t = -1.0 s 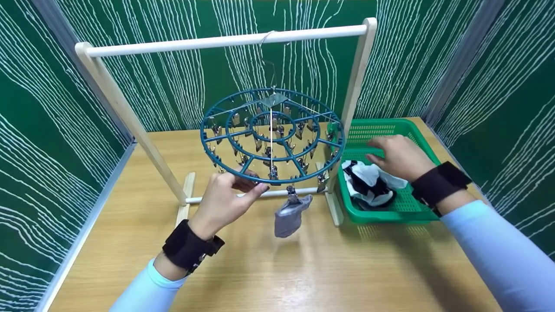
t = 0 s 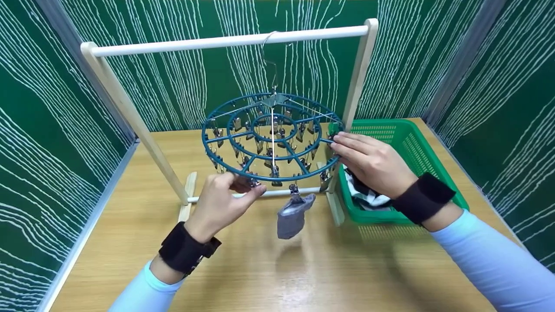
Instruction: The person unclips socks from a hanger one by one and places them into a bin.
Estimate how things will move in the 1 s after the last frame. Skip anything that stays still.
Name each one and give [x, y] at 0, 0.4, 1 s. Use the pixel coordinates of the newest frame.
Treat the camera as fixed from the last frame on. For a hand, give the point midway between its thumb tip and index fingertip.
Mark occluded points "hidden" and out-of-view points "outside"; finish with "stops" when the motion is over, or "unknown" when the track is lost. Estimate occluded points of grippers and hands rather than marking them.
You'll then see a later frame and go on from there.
left hand: [272, 186] [256, 184] [265, 172]

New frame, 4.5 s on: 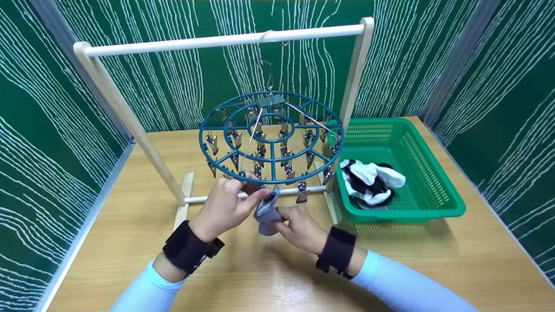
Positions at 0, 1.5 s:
grey sock: [268, 215] [361, 165]
right hand: [277, 220] [380, 155]

